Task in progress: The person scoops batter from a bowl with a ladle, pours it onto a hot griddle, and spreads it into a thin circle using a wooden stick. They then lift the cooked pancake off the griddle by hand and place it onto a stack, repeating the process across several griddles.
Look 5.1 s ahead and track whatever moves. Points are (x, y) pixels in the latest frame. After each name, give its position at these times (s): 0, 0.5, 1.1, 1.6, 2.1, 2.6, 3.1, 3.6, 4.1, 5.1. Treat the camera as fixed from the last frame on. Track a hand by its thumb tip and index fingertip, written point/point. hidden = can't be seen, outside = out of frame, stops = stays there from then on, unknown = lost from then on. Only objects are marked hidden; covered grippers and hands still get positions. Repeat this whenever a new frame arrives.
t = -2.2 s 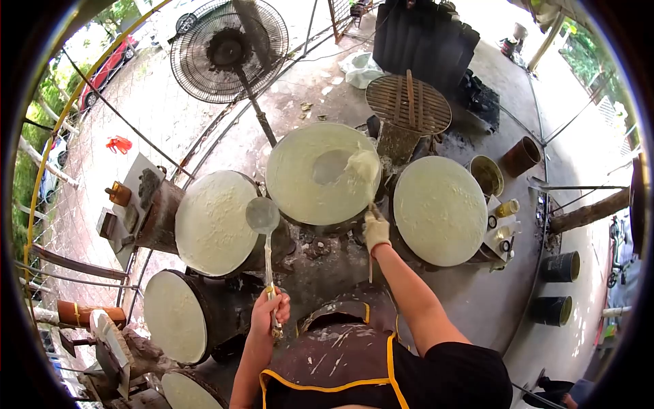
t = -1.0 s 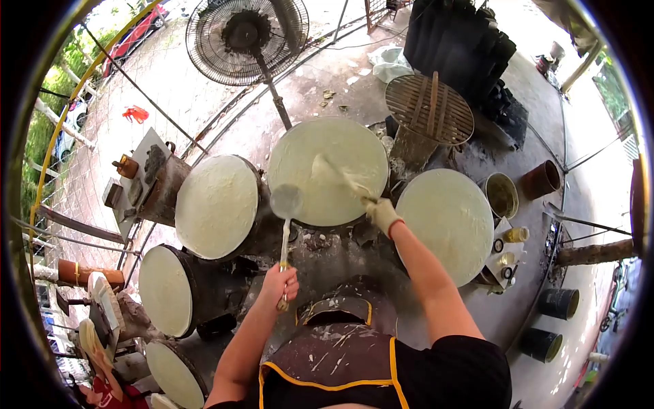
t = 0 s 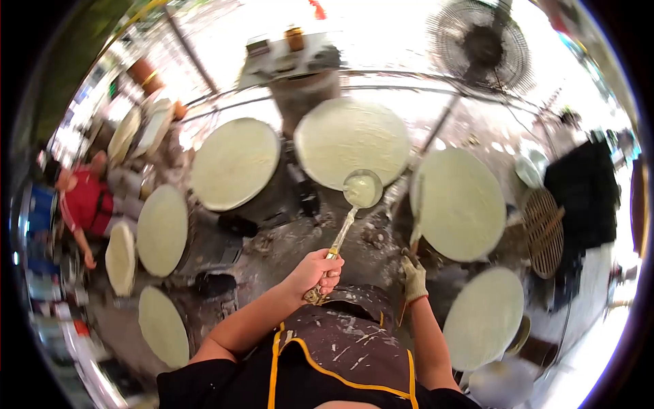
metal ladle: (348, 220) (187, 202) (165, 195) (164, 196) (149, 201) (172, 189) (249, 152) (251, 151) (234, 170) (151, 326)
flat wooden spreading stick: (415, 243) (282, 138) (289, 135) (274, 138) (239, 129) (299, 132) (405, 152) (410, 143) (401, 163) (113, 194)
thin round pancake: (235, 164) (235, 164) (235, 164) (233, 167) (214, 156) (254, 154) (348, 141) (348, 142) (348, 145) (197, 213)
thin round pancake: (352, 143) (352, 143) (352, 143) (352, 143) (352, 143) (352, 143) (350, 145) (348, 146) (347, 147) (178, 224)
left hand: (342, 261)/(339, 262) (192, 232)/(192, 231) (168, 221)/(169, 219) (167, 221)/(167, 219) (153, 225)/(155, 222) (173, 214)/(175, 211) (242, 183)/(246, 181) (246, 184)/(250, 182) (233, 200)/(236, 198) (172, 342)/(173, 341)
right hand: (404, 258)/(402, 256) (276, 148)/(285, 143) (281, 146)/(289, 142) (265, 152)/(268, 155) (229, 133)/(234, 139) (286, 141)/(291, 144) (398, 143)/(402, 148) (403, 145)/(408, 143) (392, 146)/(396, 150) (131, 215)/(134, 212)

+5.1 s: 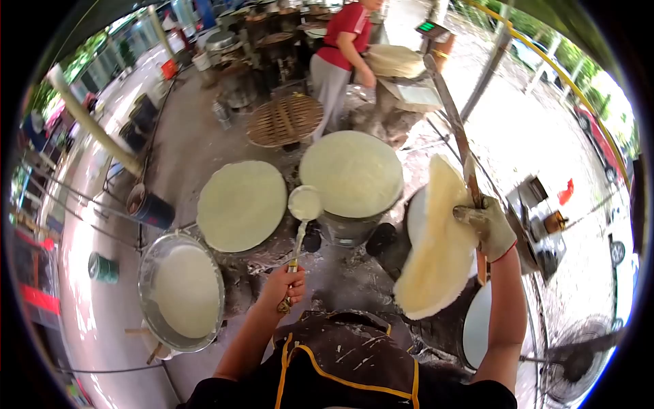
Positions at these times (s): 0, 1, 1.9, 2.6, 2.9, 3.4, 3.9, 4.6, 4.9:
metal ladle: (300, 235) (198, 248) (297, 232) (345, 296) (348, 299) (348, 295) (341, 297) (313, 299) (316, 298)
flat wooden spreading stick: (469, 174) (267, 121) (271, 258) (326, 323) (338, 326) (339, 323) (332, 325) (311, 330) (314, 329)
thin round pancake: (439, 243) (279, 104) (289, 127) stops
thin round pancake: (439, 243) (275, 99) (298, 127) hidden hidden hidden hidden hidden hidden
left hand: (302, 274)/(300, 272) (214, 270)/(214, 269) (276, 262)/(283, 274) (332, 318)/(333, 321) (340, 319)/(341, 322) (340, 316)/(341, 319) (334, 318)/(336, 320) (313, 324)/(314, 324) (315, 323)/(318, 323)
right hand: (461, 211)/(458, 208) (275, 117)/(276, 115) (285, 269)/(294, 245) (420, 340)/(419, 338) (437, 332)/(436, 329) (439, 336)/(437, 334) (418, 318)/(416, 317) (408, 279)/(411, 278) (411, 280)/(411, 278)

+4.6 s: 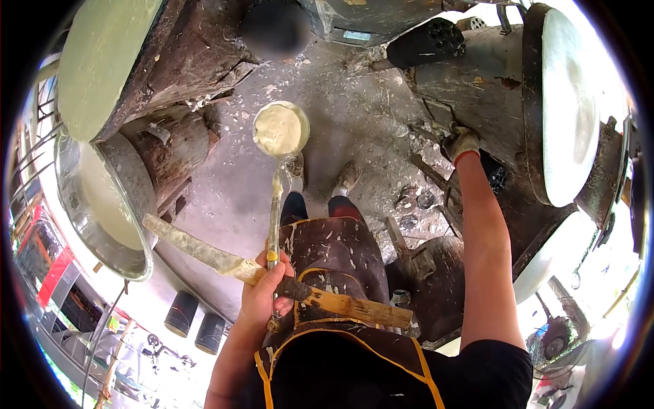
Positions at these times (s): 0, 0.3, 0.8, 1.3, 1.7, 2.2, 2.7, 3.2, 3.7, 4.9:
metal ladle: (277, 186) (285, 186) (217, 257) (121, 298) (133, 252) hidden (60, 336) (557, 343) (565, 298) (586, 221)
flat wooden spreading stick: (278, 282) (285, 280) (243, 344) (138, 288) (131, 239) (42, 309) (67, 279) (482, 312) (506, 299) (519, 278)
left hand: (280, 267)/(284, 258) (286, 263)/(292, 256) (255, 325)/(268, 327) (156, 325)/(159, 325) (161, 277)/(162, 279) (56, 334)/(57, 333) (94, 361)/(95, 362) (506, 377)/(497, 387) (548, 303)/(549, 296) (583, 204)/(587, 204)
right hand: (455, 125)/(459, 125) (454, 123)/(454, 120) (284, 378)/(261, 334) (155, 315)/(150, 285) (125, 238)/(136, 229) (43, 315)/(46, 308) (78, 301)/(77, 274) (472, 335)/(480, 317) (508, 301)/(510, 294) (527, 277)/(524, 270)

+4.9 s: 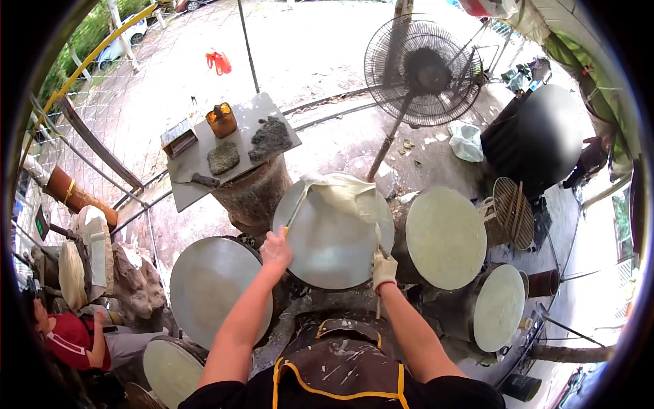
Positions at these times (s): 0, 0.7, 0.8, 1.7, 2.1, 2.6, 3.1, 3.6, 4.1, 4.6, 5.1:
metal ladle: (296, 210) (282, 235) (284, 243) (266, 286) (311, 302) (331, 307) (322, 303) (253, 335) (230, 364) (266, 364) (309, 357)
flat wooden spreading stick: (380, 256) (380, 240) (342, 229) (363, 216) (386, 209) (366, 242) (382, 264) (336, 302) (335, 301) (365, 293) (359, 284)
left hand: (283, 243)/(282, 228) (257, 282)/(262, 262) (262, 290)/(265, 270) (304, 323)/(300, 323) (336, 350)/(326, 346) (353, 355)/(345, 351) (336, 354)/(327, 349) (286, 384)/(283, 379) (264, 403)/(259, 395) (299, 400)/(297, 394) (341, 395)/(338, 388)
right hand: (376, 249)/(374, 246) (371, 237)/(371, 233) (353, 239)/(350, 235) (370, 222)/(367, 225) (393, 220)/(387, 220) (380, 240)/(377, 243) (400, 276)/(394, 275) (327, 311)/(327, 308) (335, 303)/(333, 302) (367, 302)/(364, 302) (371, 295)/(370, 289)

